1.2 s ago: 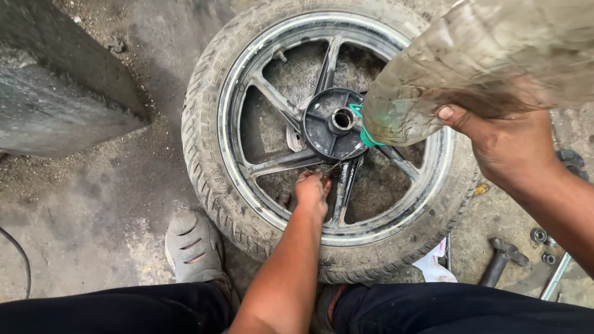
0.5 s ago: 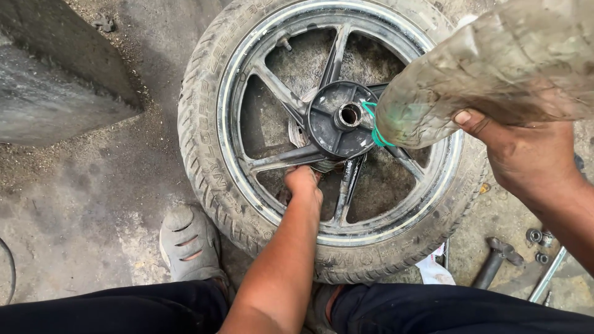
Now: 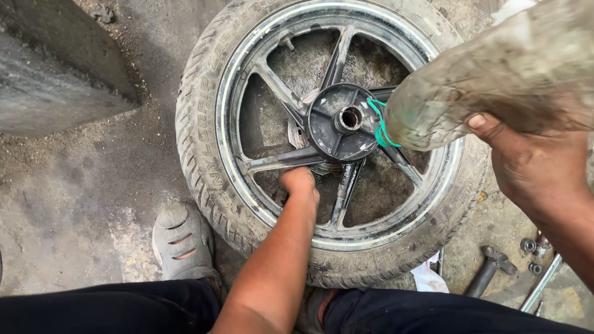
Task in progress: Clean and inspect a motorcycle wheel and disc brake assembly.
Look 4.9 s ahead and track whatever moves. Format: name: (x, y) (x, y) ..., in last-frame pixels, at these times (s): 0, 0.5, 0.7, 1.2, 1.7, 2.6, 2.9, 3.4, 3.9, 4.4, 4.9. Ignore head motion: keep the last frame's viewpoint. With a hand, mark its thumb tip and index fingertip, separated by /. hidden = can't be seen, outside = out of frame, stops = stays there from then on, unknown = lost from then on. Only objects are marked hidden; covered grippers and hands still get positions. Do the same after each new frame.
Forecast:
clear plastic bottle with green cap: (497, 79) (475, 58) (466, 60) (469, 46) outside outside outside outside outside (583, 83) (567, 82)
left hand: (306, 168)/(304, 159) (305, 152)/(301, 146) (307, 150)/(300, 144) (305, 146)/(300, 140) (307, 149)/(306, 147) (331, 169)/(326, 165) (331, 168)/(327, 166) (334, 172)/(334, 174) (331, 169)/(331, 172) (324, 167)/(318, 166) (318, 167)/(318, 162)
right hand: (476, 121)/(492, 87) (493, 95)/(497, 67) (482, 96)/(493, 60) (499, 80)/(503, 40) (556, 6)/(555, 4) outside outside outside outside (588, 112)/outside (579, 114)/(589, 65)

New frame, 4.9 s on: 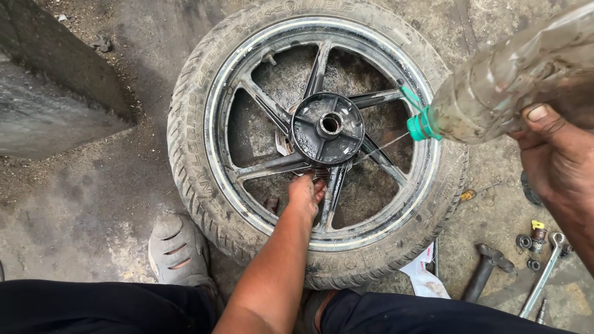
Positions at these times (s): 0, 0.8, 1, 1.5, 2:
clear plastic bottle with green cap: (515, 83) (487, 82) (486, 81) (488, 76) (541, 84)
right hand: (526, 113)/(533, 66) (499, 106)/(503, 68) (511, 107)/(506, 75) (513, 102)/(508, 66) (560, 115)/(535, 116)

